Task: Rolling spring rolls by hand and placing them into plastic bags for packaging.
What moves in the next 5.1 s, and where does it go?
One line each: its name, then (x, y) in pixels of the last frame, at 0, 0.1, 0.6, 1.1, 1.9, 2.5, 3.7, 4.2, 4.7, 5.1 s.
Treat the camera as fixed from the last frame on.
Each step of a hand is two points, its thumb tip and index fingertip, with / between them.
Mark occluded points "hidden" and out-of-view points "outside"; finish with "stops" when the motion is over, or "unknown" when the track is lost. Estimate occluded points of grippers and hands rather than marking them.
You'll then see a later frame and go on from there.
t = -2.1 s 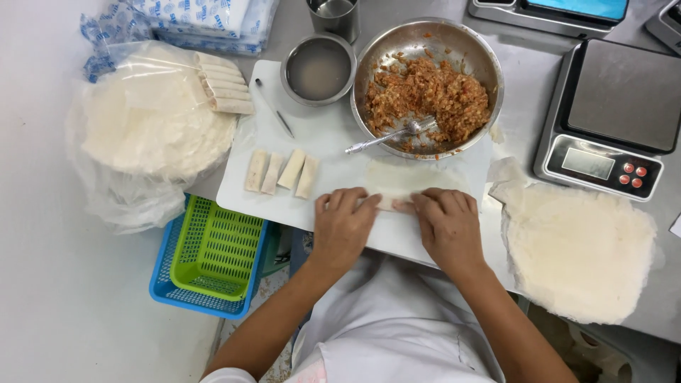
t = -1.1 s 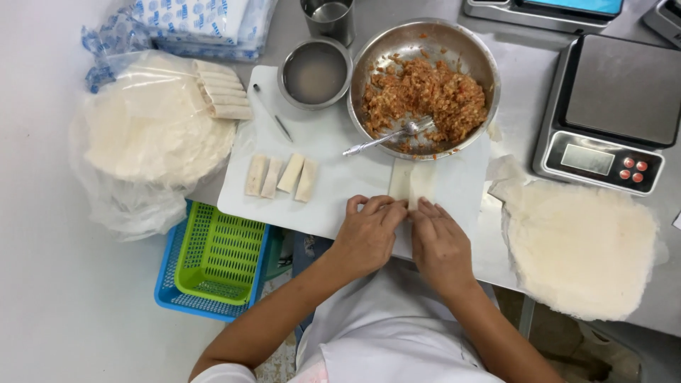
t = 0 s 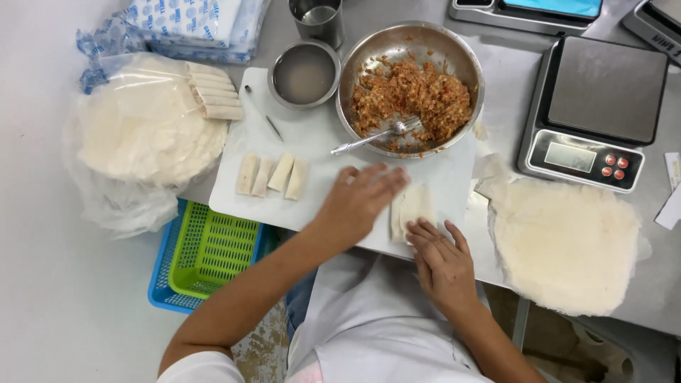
spring roll: (412, 213) (411, 212) (420, 220) (404, 219) (399, 224) (408, 210) (413, 191) (390, 237) (399, 228) (399, 210)
left hand: (376, 189)/(398, 175) (383, 198)/(405, 182) (402, 209)/(428, 194) (384, 189)/(403, 176) (407, 243)/(407, 224) (411, 218)/(411, 211) (406, 185)/(407, 179) (396, 244)/(398, 223) (398, 229)/(399, 218) (404, 210)/(405, 199)
right hand: (412, 246)/(406, 235) (412, 246)/(406, 235) (410, 245)/(405, 235) (407, 246)/(404, 234) (422, 240)/(416, 235) (427, 215)/(427, 212) (433, 184)/(428, 181) (417, 250)/(414, 232) (428, 228)/(422, 219) (426, 211)/(420, 198)

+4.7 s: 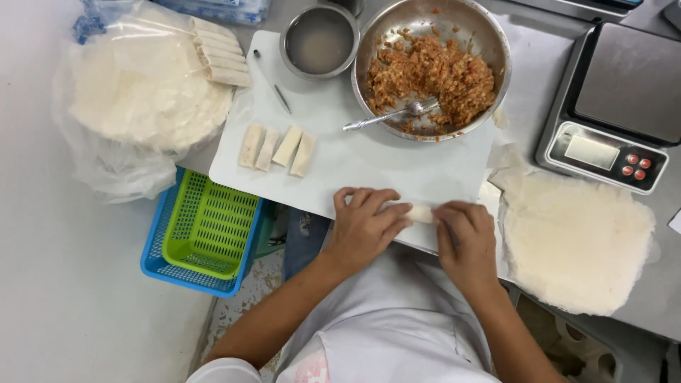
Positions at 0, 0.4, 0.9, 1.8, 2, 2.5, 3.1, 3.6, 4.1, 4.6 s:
spring roll: (419, 214) (423, 193) (324, 153) (312, 160) stops
spring roll (wrapper): hidden hidden hidden (404, 220) (455, 256) (423, 242) (412, 189) (412, 193) (416, 197) (414, 203)
metal fork: (393, 115) (393, 115) (393, 115) (393, 115) (393, 115) (393, 115) (387, 101) (379, 82) (396, 116) (382, 225)
left hand: (406, 216)/(409, 205) (414, 197)/(417, 185) (322, 165)/(307, 148) (389, 196)/(396, 185) (429, 247)/(456, 240) (373, 191)/(375, 194) (374, 115)/(372, 112) (354, 92)/(361, 94) (367, 121)/(382, 116) (348, 225)/(366, 222)
right hand: (438, 218)/(433, 208) (437, 199)/(432, 186) (465, 237)/(467, 225) (408, 271)/(412, 237) (442, 260)/(475, 214) (481, 216)/(482, 212) (387, 223)/(398, 186) (372, 234)/(398, 185) (399, 237)/(420, 196) (419, 249)/(450, 210)

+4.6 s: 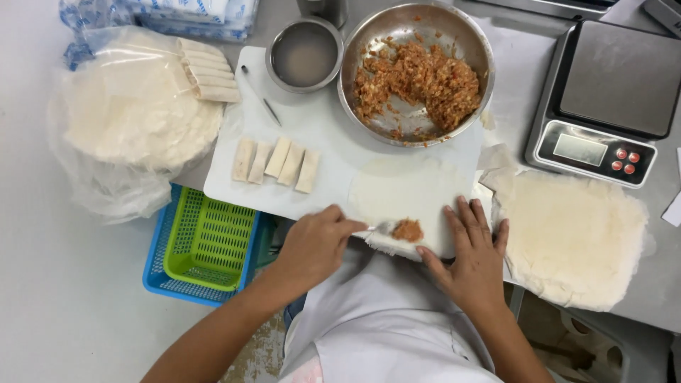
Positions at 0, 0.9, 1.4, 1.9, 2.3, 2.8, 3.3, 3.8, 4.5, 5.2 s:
spring roll (wrapper): (410, 204) (407, 202) (405, 208) (407, 195) (395, 194) (422, 189) (405, 184) (414, 203) stops
metal fork: (379, 228) (373, 157) (379, 120) stops
left hand: (345, 230)/(363, 225) (335, 178)/(355, 167) (384, 234)/(379, 224) (391, 217)/(391, 211) (383, 210)/(381, 193) (398, 215)/(403, 203) (375, 183)/(390, 179) (287, 91)/(307, 74) (373, 201)/(407, 185) (392, 184)/(413, 167)
right hand: (417, 249)/(445, 209) (401, 248)/(428, 205) (424, 252)/(424, 253) (426, 220)/(417, 207) (415, 201)/(409, 193) (462, 218)/(456, 210) (403, 224)/(401, 215) (421, 229)/(410, 213) (415, 239)/(402, 228) (413, 246)/(409, 218)

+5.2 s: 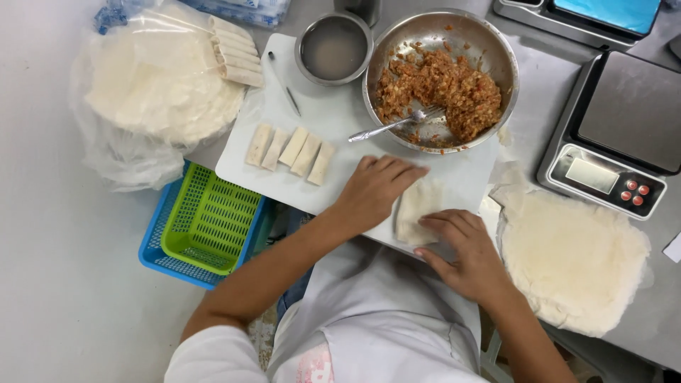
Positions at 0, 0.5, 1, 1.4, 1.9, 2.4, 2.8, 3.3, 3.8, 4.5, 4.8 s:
spring roll (wrapper): (418, 211) (422, 205) (426, 196) (426, 193) (429, 184) (414, 226) (410, 223) (405, 196) (282, 131) (292, 142) (292, 142)
left hand: (403, 188)/(426, 173) (415, 222)/(420, 214) (422, 203)/(419, 203) (421, 193)/(420, 187) (419, 181)/(420, 176) (402, 234)/(406, 216) (399, 218)/(399, 211) (397, 200)/(398, 186) (281, 118)/(276, 112) outside outside
right hand: (417, 250)/(417, 222) (432, 218)/(430, 216) (436, 205)/(436, 205) (439, 201)/(438, 195) (446, 185)/(440, 181) (419, 243)/(421, 224) (429, 227)/(424, 217) (432, 221)/(431, 204) (405, 227)/(405, 210) (400, 225)/(407, 208) (395, 223)/(403, 205)

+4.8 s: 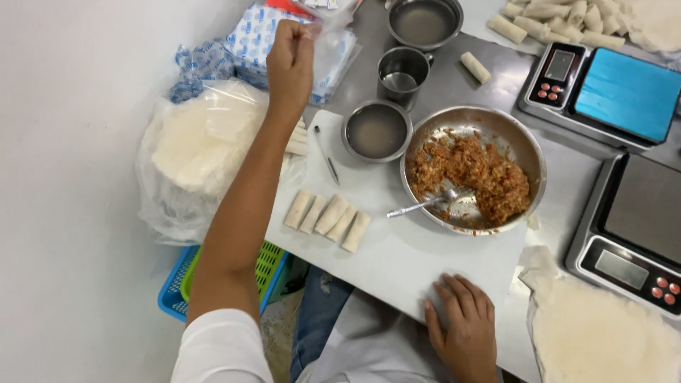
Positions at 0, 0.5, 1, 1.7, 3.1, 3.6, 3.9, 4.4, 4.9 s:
spring roll: (355, 232) (355, 232) (355, 232) (405, 273) (404, 261) (411, 274) (411, 275) (411, 270) (411, 266)
spring roll (wrapper): (331, 215) (331, 215) (331, 215) (331, 215) (391, 261) (398, 270) (398, 270) (397, 267) (401, 260)
spring roll: (332, 217) (332, 217) (332, 217) (332, 217) (332, 217) (332, 217) (332, 217) (351, 225) (390, 260)
spring roll: (342, 223) (342, 223) (342, 223) (342, 223) (342, 223) (345, 217) (356, 232) (355, 242) (355, 242)
clear plastic bag: (328, 21) (379, 272) (550, 316) (488, 303) stops
left hand: (307, 39)/(308, 47) (320, 218)/(328, 225) (330, 245)/(337, 235) (383, 275)/(390, 265) (400, 284)/(390, 248) (351, 237)/(354, 225) (352, 238)/(353, 224) (351, 236)/(346, 213) (386, 276)/(388, 254)
right hand: (428, 305)/(436, 288) (424, 299)/(427, 265) (511, 322)/(532, 311) (406, 276)/(401, 267) (407, 269)/(409, 254) (399, 272)/(398, 254) (399, 273)/(399, 254) (399, 270)/(398, 249) (396, 267)/(397, 247)

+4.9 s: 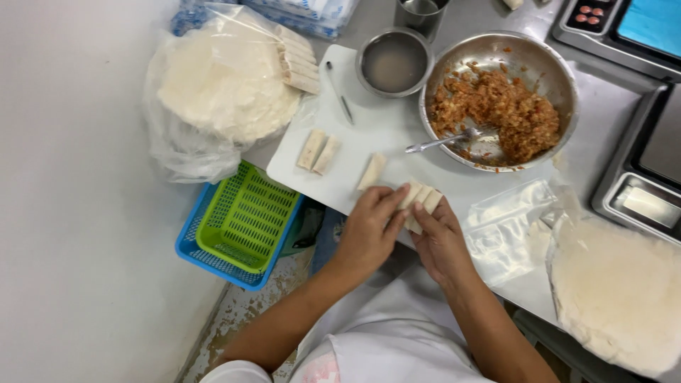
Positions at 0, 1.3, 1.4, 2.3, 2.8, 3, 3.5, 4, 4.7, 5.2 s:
spring roll: (429, 206) (431, 210) (434, 211) (443, 213) (445, 213) (445, 211) (485, 210) (489, 215) (366, 212) (452, 357)
spring roll (wrapper): (419, 199) (421, 204) (425, 205) (433, 207) (435, 208) (434, 206) (472, 203) (479, 203) (355, 202) (451, 342)
spring roll: (311, 149) (311, 149) (311, 149) (397, 201) (398, 202) (403, 198) (434, 181) (440, 171) (320, 186) (444, 293)
spring roll: (326, 154) (397, 199) (406, 196) (408, 206) (408, 207) (410, 205) (445, 191) (451, 183) (331, 191) (445, 309)
spring roll: (409, 196) (408, 205) (415, 200) (421, 206) (423, 206) (423, 206) (457, 198) (464, 194) (344, 198) (448, 325)
left hand: (405, 210)/(408, 187) (395, 206)/(396, 181) (402, 215)/(401, 182) (397, 207)/(397, 183) (396, 202)/(398, 181) (396, 201)/(402, 182) (451, 227)/(429, 157) (462, 218)/(438, 148) (350, 224)/(321, 170) (425, 341)/(447, 278)
right hand: (415, 203)/(415, 185) (404, 207)/(415, 189) (403, 208)/(416, 189) (409, 209)/(426, 192) (411, 210)/(429, 192) (414, 208)/(429, 191) (459, 204)/(464, 172) (503, 198)/(488, 167) (460, 277)/(463, 271) (448, 266)/(454, 257)

